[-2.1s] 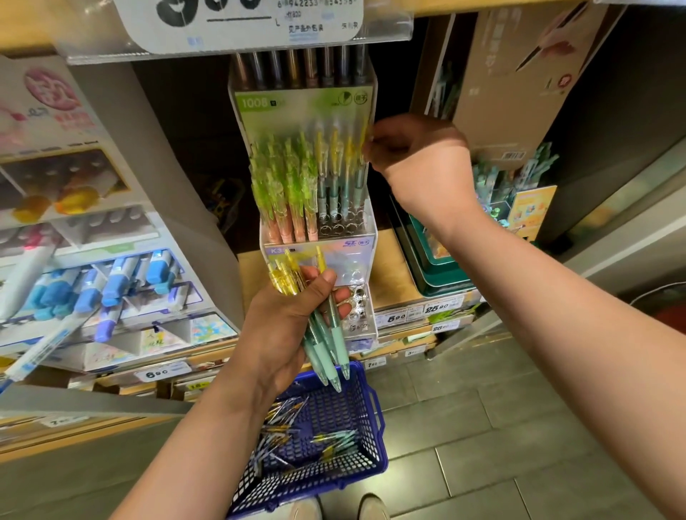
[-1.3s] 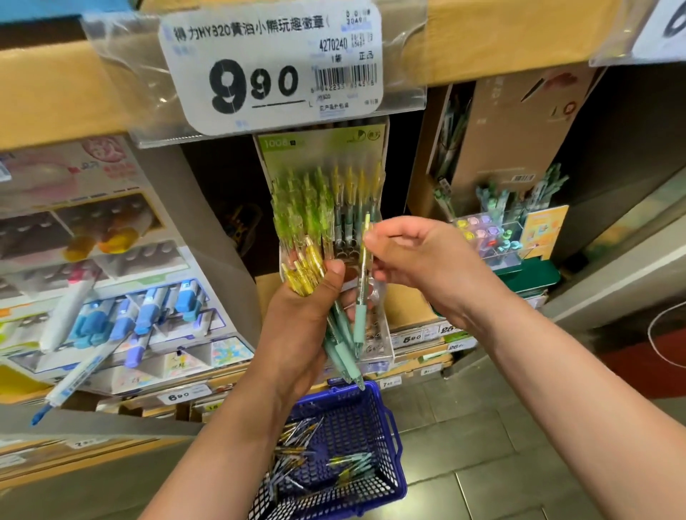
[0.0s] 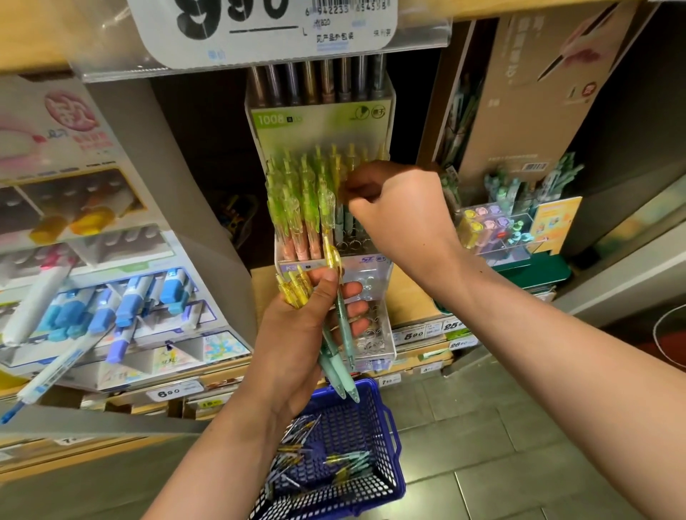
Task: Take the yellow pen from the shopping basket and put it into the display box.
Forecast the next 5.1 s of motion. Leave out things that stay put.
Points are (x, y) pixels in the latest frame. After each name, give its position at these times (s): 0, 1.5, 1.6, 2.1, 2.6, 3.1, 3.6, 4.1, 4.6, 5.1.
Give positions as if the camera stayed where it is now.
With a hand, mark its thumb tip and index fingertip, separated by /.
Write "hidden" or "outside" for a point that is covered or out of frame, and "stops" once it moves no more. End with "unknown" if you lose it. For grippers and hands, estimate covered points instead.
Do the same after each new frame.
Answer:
bunch of yellow and light blue pens: (324, 327) (330, 347) (333, 347) (339, 337) (339, 339) (338, 351) (337, 340) hidden hidden hidden
yellow and light blue pen: hidden (342, 339) (345, 340) (355, 326) (366, 263) (377, 175) (365, 204) stops
yellow and light blue pen: hidden hidden hidden hidden hidden (344, 342) (346, 326) (360, 320) (409, 176) (385, 193)
yellow and light blue pen: hidden hidden hidden hidden hidden (331, 361) (330, 353) (340, 354) (343, 347) (345, 324)
left hand: (332, 273)/(342, 273) (335, 286)/(345, 291) (337, 286)/(348, 289) (343, 276)/(360, 271) (350, 284)/(365, 278) (346, 309)/(354, 293) (343, 300)/(354, 292) (353, 289)/(376, 297) (336, 302)/(343, 308) (345, 303)/(352, 292)
right hand: (354, 194)/(345, 192) (365, 189)/(359, 186) (366, 194)/(359, 197) (344, 266)/(348, 268) (364, 235)/(369, 242) (382, 158)/(381, 153) (375, 198)/(374, 209) (355, 268)/(357, 282) (435, 162)/(421, 149) (407, 179)/(395, 176)

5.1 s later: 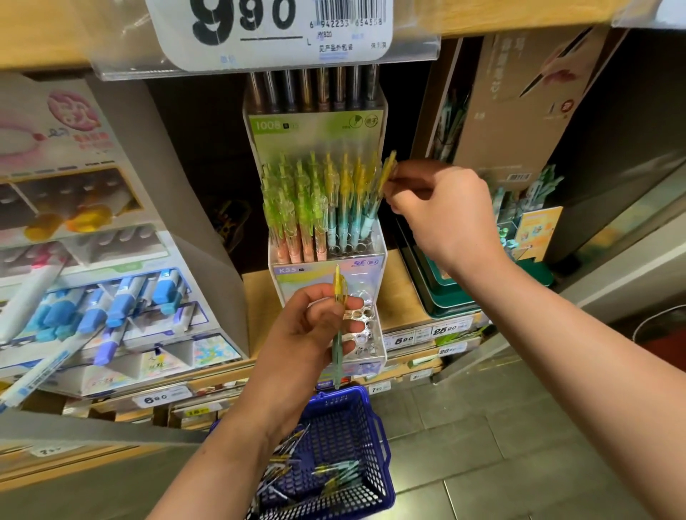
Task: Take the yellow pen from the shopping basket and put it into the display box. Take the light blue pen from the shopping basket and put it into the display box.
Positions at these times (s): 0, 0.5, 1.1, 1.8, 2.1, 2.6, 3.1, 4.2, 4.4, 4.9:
yellow and light blue pen: (338, 326) (337, 314) (347, 299) (346, 190) (335, 214) (332, 215) hidden hidden hidden hidden
left hand: (338, 305)/(345, 295) (343, 299)/(349, 286) (349, 285)/(353, 278) (321, 306)/(324, 302) (320, 304)/(322, 301) (310, 293)/(321, 292) (256, 367)/(268, 362) (279, 502)/(284, 502) (286, 494)/(292, 497) (290, 461)/(292, 468)
right hand: (398, 186)/(387, 182) (388, 193)/(373, 190) (350, 265)/(348, 256) (367, 172)/(356, 158) (341, 199)/(345, 200) (346, 223)/(347, 222) (346, 367)/(326, 352) (330, 498)/(330, 493) (335, 475)/(336, 474) (336, 462)/(331, 458)

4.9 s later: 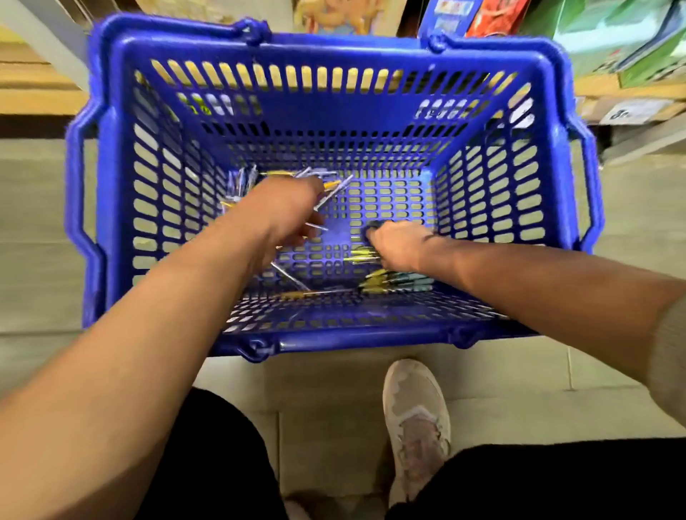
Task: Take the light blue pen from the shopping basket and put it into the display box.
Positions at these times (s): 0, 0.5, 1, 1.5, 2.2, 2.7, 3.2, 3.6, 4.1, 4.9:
bunch of yellow and light blue pens: (375, 255) (337, 218) (294, 207) (283, 218) (292, 219) (295, 215) (291, 218) (298, 212) (287, 217) (296, 212)
yellow and light blue pen: hidden hidden hidden (396, 268) (337, 207) hidden hidden hidden hidden hidden
yellow and light blue pen: hidden hidden hidden hidden hidden (394, 272) (352, 222) (307, 209) hidden hidden
yellow and light blue pen: hidden hidden hidden hidden hidden hidden (395, 268) (395, 268) (380, 250) (305, 205)
left hand: (322, 192)/(326, 206) (300, 203)/(309, 207) (297, 177)/(311, 184) (295, 191)/(304, 191) (310, 190)/(320, 194) (309, 190)/(315, 193) (306, 194)/(318, 194) (311, 184)/(314, 190) (311, 196)/(313, 199) (302, 181)/(313, 183)
right hand: (392, 248)/(382, 240) (333, 222)/(336, 217) (300, 213)/(301, 197) (395, 259)/(387, 257) (341, 214)/(339, 210) (389, 261)/(383, 260) (367, 235)/(360, 231) (317, 227)/(317, 222) (393, 248)/(391, 249) (346, 241)/(340, 239)

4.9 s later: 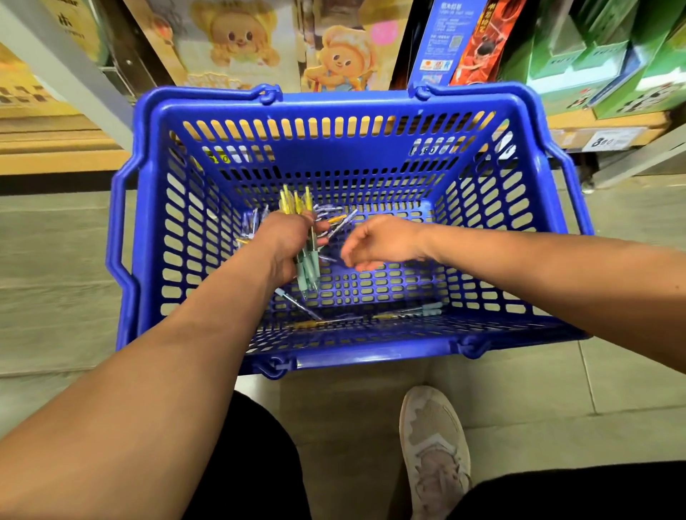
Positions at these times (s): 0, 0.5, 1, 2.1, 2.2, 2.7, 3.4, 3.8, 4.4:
bunch of yellow and light blue pens: (303, 242) (300, 244) (299, 247) (291, 240) (291, 241) (295, 245) (309, 227) (355, 245) hidden
yellow and light blue pen: (409, 311) (405, 315) (362, 254) hidden hidden hidden hidden hidden hidden
yellow and light blue pen: (409, 315) (409, 315) (409, 315) (395, 307) (391, 296) (353, 249) (375, 199) (449, 184) hidden
left hand: (309, 216)/(319, 217) (313, 212)/(318, 219) (311, 224)/(319, 225) (304, 218)/(307, 222) (302, 218)/(306, 222) (305, 225)/(313, 223) (324, 199)/(325, 202) (367, 199)/(378, 198) unknown
right hand: (351, 269)/(346, 268) (417, 305)/(413, 309) (361, 258)/(357, 250) (422, 292)/(388, 279) (420, 289)/(393, 282) (361, 264)/(351, 249) (368, 194)/(361, 202) (424, 171)/(409, 178) unknown

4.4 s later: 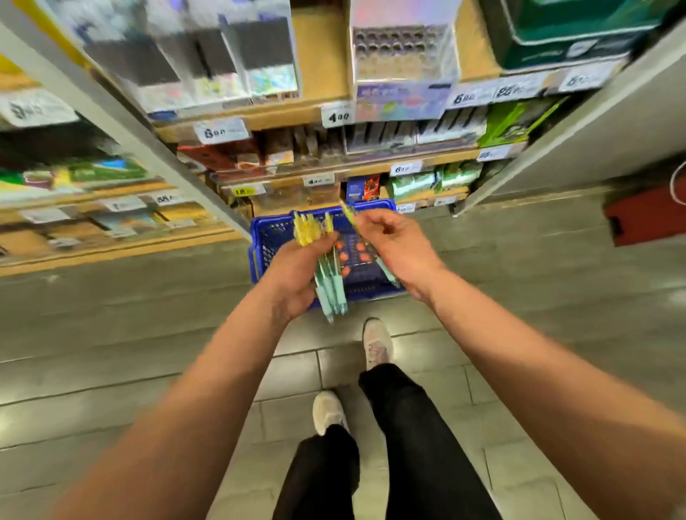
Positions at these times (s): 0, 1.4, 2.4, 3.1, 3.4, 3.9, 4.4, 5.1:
bunch of yellow and light blue pens: (323, 266) outside outside outside outside outside outside outside
yellow and light blue pen: (371, 246) outside outside outside outside outside hidden hidden
left hand: (337, 240)/(340, 238) outside outside outside outside outside outside outside
right hand: (355, 219)/(351, 221) outside outside outside outside outside outside outside

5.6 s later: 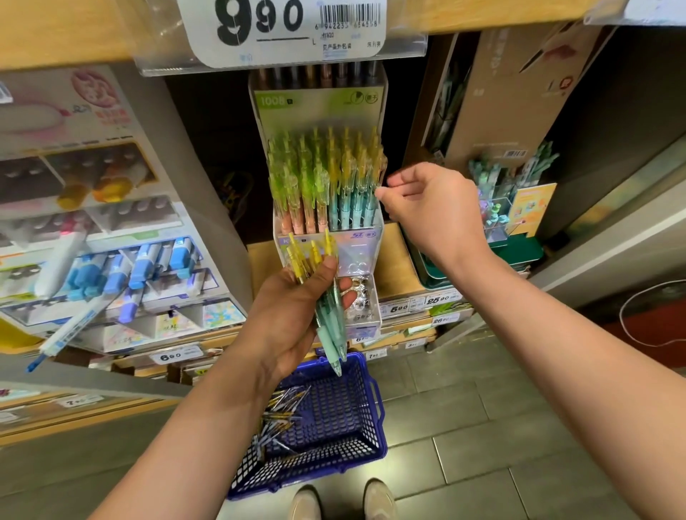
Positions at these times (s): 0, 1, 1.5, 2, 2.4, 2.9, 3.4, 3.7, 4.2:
bunch of yellow and light blue pens: (323, 303) (314, 317) (320, 323) (316, 310) (304, 314) (310, 314) (317, 306) hidden hidden
yellow and light blue pen: hidden (368, 170) (337, 199) stops
yellow and light blue pen: hidden hidden (330, 317) (329, 302) (358, 227) (357, 188) (351, 199) stops
yellow and light blue pen: hidden hidden hidden hidden hidden hidden (323, 290) (331, 292) (399, 155)
left hand: (335, 265)/(342, 260) (317, 267)/(329, 276) (317, 278)/(332, 275) (331, 271)/(340, 264) (309, 266)/(327, 273) (308, 276)/(308, 277) (322, 259)/(342, 266) (330, 264)/(349, 288) (308, 267)/(344, 276)
right hand: (380, 188)/(388, 191) (388, 156)/(389, 148) (339, 193)/(344, 189) (317, 258)/(332, 261) (373, 186)/(373, 189) (367, 165)/(370, 159) (346, 219)/(352, 233) (341, 258)/(338, 259) (413, 144)/(417, 142)

